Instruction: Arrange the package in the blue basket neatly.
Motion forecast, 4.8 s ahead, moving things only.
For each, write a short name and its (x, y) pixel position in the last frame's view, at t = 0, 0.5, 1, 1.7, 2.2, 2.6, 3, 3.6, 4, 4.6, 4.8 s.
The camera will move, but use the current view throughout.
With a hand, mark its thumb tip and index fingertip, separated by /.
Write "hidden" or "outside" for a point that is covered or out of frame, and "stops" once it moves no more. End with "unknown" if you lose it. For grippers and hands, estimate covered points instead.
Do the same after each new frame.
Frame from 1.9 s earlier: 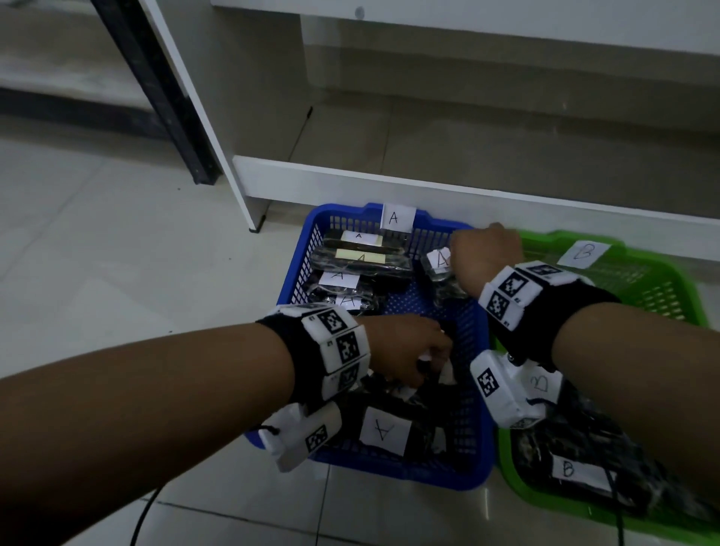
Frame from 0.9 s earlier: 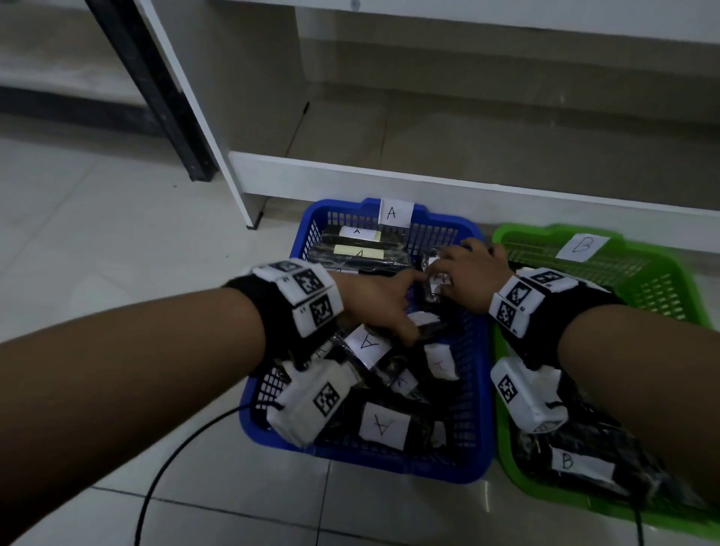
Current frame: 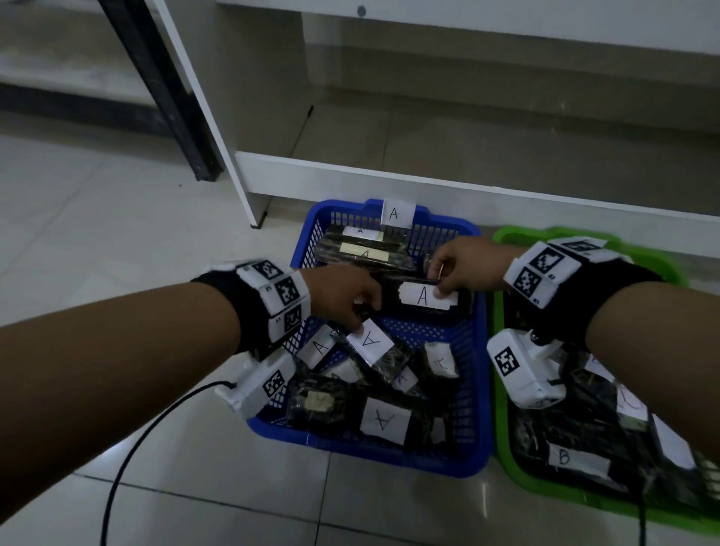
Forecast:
long black package with wide white A label: (425, 297) (422, 302) (414, 309) (394, 322) (381, 320) (372, 323) (344, 331) hidden hidden hidden hidden
dark package with large square A label: (374, 346) (364, 328) (325, 253) (392, 239) stops
slim dark package with white A label: (317, 347) (317, 347) (317, 347) (317, 347) (313, 333) (308, 319) (328, 317) (350, 330) stops
narrow package with small blue A label: (405, 379) (405, 379) (405, 379) (405, 379) (405, 379) (405, 379) (405, 379) (398, 348) (394, 329) (401, 316) (401, 314)
left hand: (364, 333)/(377, 308) (337, 336)/(376, 308) (324, 241)/(335, 221) (363, 265)/(383, 245) (323, 359)/(338, 312) (318, 317)/(330, 295) (329, 307)/(349, 296) (340, 333)/(355, 311) (336, 331)/(353, 312) (336, 323)/(360, 301) (335, 325)/(353, 305)
right hand: (433, 293)/(430, 280) (429, 292)/(425, 283) (420, 300)/(416, 294) (412, 311)/(405, 299) (407, 313)/(407, 311) (396, 319)/(397, 318) (388, 328)/(387, 330) (399, 365)/(410, 341) (401, 311)/(427, 293) (385, 345)/(408, 305) (387, 342)/(405, 309)

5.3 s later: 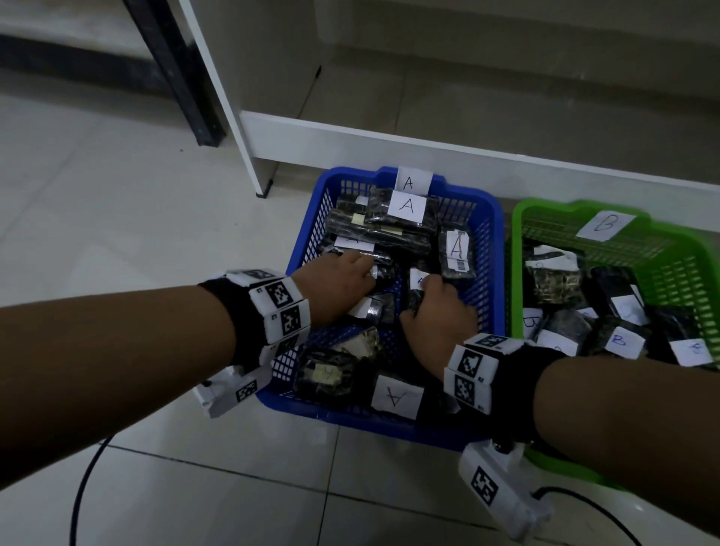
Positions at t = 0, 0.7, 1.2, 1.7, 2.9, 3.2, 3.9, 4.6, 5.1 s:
narrow package with small blue A label: (419, 281) (425, 268) (425, 259) (423, 260) (420, 268) (417, 272) (414, 286) (414, 292) (414, 292)
small package with red A label: (447, 338) (447, 338) (447, 338) (447, 338) (447, 338) (447, 338) (447, 338) (456, 341) (450, 288)
left hand: (351, 294)/(373, 278) (344, 294)/(359, 283) (344, 290)/(350, 286) (342, 288)/(354, 275) (341, 297)/(361, 264) (340, 298)/(363, 264) (339, 292)/(359, 265) (337, 298)/(357, 283) (342, 303)/(357, 284)
right hand: (402, 309)/(424, 284) (419, 298)/(424, 283) (421, 295)/(422, 258) (412, 295)/(415, 272) (412, 293)/(425, 267) (401, 300)/(419, 261) (404, 315)/(409, 273) (441, 324)/(445, 309) (465, 267)/(457, 267)

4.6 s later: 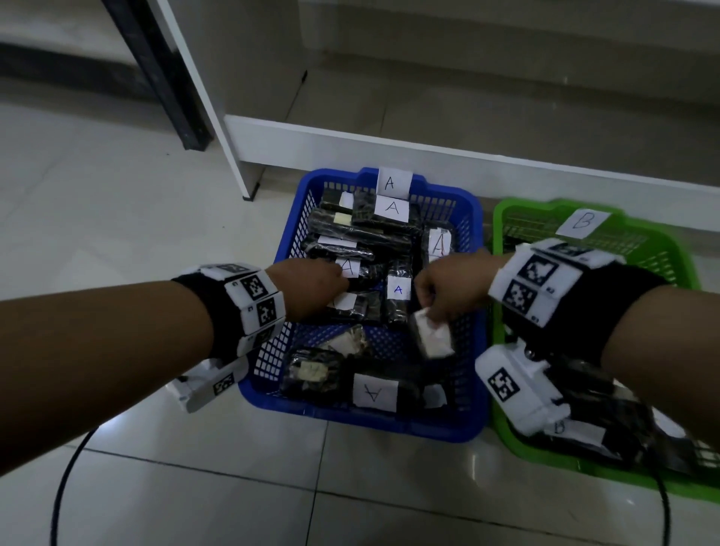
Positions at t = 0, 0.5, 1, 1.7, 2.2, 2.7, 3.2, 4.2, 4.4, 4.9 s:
small package with red A label: (432, 334) (430, 284) (429, 292) stops
black package with large A label: (375, 392) (375, 392) (375, 392) (394, 363) (423, 322) (426, 329) (421, 339) (417, 341) stops
small shiny package with bold blue A label: hidden hidden hidden hidden (369, 381) (369, 381) (369, 381) (369, 381) (358, 364) (355, 305)
left hand: (324, 298)/(344, 283) (328, 303)/(344, 284) (333, 313)/(341, 282) (399, 354)/(411, 330) (412, 319)/(401, 328) (362, 352)/(373, 335) (367, 354)/(357, 351) (364, 368)/(380, 348) (357, 353)/(362, 337) (340, 307)/(343, 301)
right hand: (425, 321)/(430, 307) (448, 265)/(441, 266) (446, 279)/(440, 274) (431, 264)/(435, 262) (398, 328)/(389, 283) (431, 356)/(408, 305) (428, 344)/(399, 300) (433, 370)/(435, 360) (439, 359)/(447, 357) (401, 340)/(415, 340)

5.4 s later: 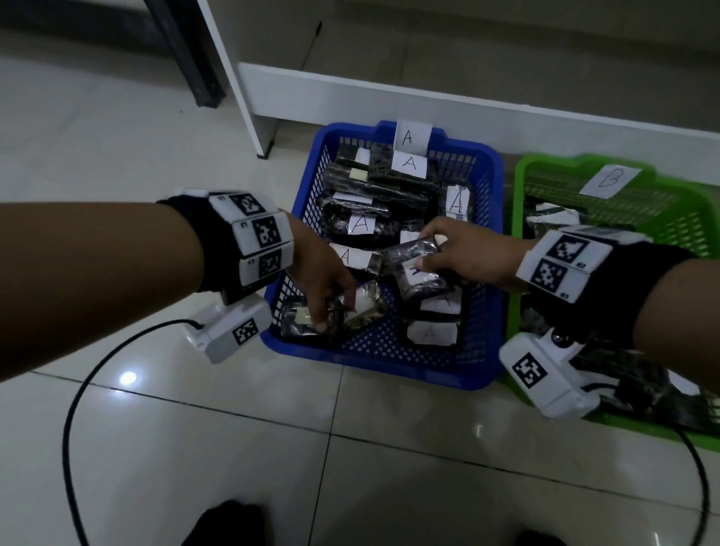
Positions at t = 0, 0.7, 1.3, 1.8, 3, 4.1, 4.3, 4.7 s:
small shiny package with bold blue A label: (416, 269) (425, 265) (429, 253) (429, 253) (412, 235) (389, 248) (398, 239) (395, 246)
small dark package with yellowish label: (309, 317) (401, 298) (389, 324) (365, 331) (400, 273) (379, 284) (373, 289) (378, 291)
greenish clear package with white A label: (364, 304) (364, 304) (364, 304) hidden (348, 314) (339, 327) stops
left hand: (328, 327)/(350, 303) (371, 298)/(365, 282) (374, 322)/(387, 295) (359, 338)/(382, 304) (349, 321)/(355, 282) (337, 306)/(360, 302) (339, 314)/(355, 298) (356, 307)/(381, 265)
right hand: (412, 262)/(416, 243) (429, 331)/(424, 281) (444, 313)/(426, 268) (446, 308)/(428, 272) (403, 291)/(406, 248) (382, 294)/(376, 251) (388, 275)/(384, 250) (395, 272)/(382, 262)

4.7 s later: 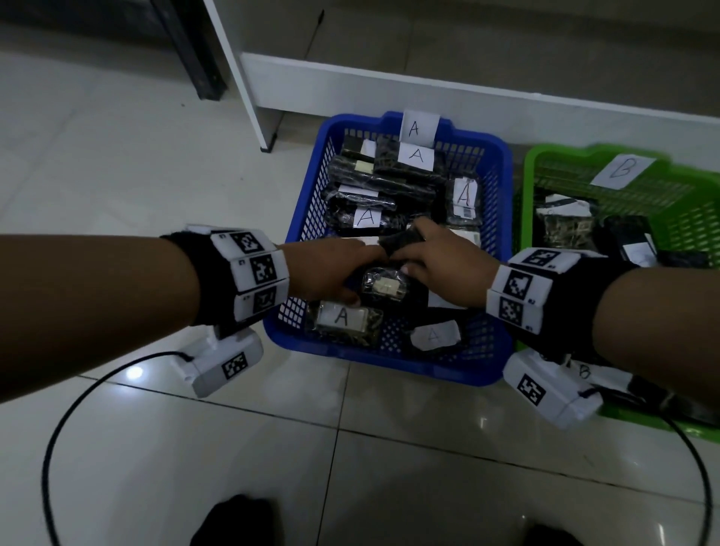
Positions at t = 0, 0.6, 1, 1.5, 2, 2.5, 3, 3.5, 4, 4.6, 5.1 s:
black package with faint A label: (434, 335) (434, 335) (434, 335) (434, 335) (437, 335) (420, 317) (387, 282) stops
small shiny package with bold blue A label: (402, 240) (419, 250) (413, 241) (412, 278) (464, 243) (450, 261) (450, 262) (452, 257) (440, 336) (435, 330) (412, 256)
small dark package with yellowish label: (385, 286) (329, 269) (335, 277) (336, 274) stops
left hand: (363, 302)/(387, 260) (313, 287)/(326, 247) (344, 284)/(362, 251) (370, 289)/(385, 253) (430, 333)/(418, 310) (405, 315)/(404, 306) (367, 266)/(369, 265) (383, 266)/(398, 261) (370, 247)/(377, 240) (359, 187)/(373, 152) (394, 185)/(403, 159)
right hand: (402, 266)/(389, 256) (429, 257)/(399, 236) (423, 245)/(410, 212) (416, 271)/(401, 253) (466, 234)/(456, 223) (459, 260)/(441, 241) (460, 259)/(442, 241) (460, 252)/(443, 236) (444, 330)/(432, 307) (438, 310)/(434, 304) (427, 228)/(416, 223)

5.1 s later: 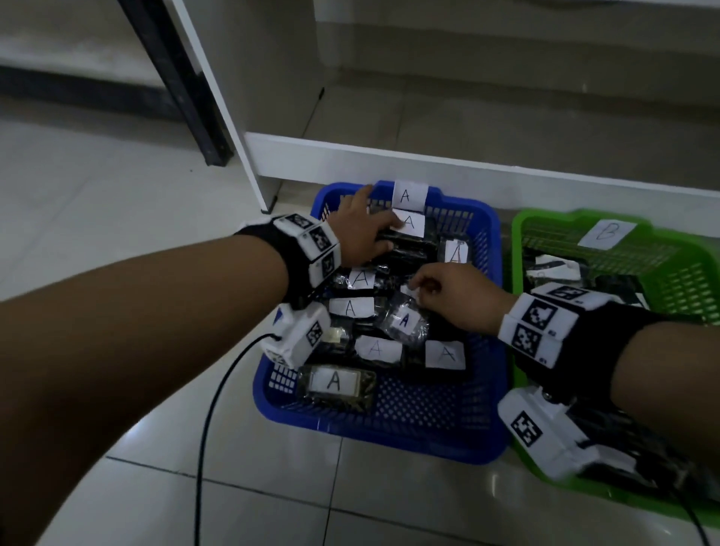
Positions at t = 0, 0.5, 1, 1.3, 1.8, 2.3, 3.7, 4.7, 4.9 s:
dark package with large square A label: (407, 224) (421, 233) (441, 389) (425, 400) stops
small shiny package with bold blue A label: (405, 321) (406, 321) (406, 322) (409, 328) (401, 312) (390, 304) (475, 262) (462, 263) (480, 240)
long package with yellow A label: (375, 241) (375, 241) (375, 241) (375, 241) (375, 241) (375, 241) (383, 256) (420, 330) (416, 330)
left hand: (388, 247)/(396, 223) (409, 254)/(401, 210) (387, 325)/(415, 292) (393, 337)/(418, 303) (391, 310)/(408, 289) (383, 301)/(393, 273) (364, 277)/(361, 255) (412, 349)/(409, 310) (394, 268)/(389, 255)
right hand: (420, 291)/(409, 285) (436, 211)/(458, 182) (439, 387)/(431, 358) (432, 388)/(430, 364) (442, 380)/(430, 365) (441, 378)/(420, 358) (477, 233)/(469, 232) (474, 247)/(468, 240) (500, 222)/(492, 214)

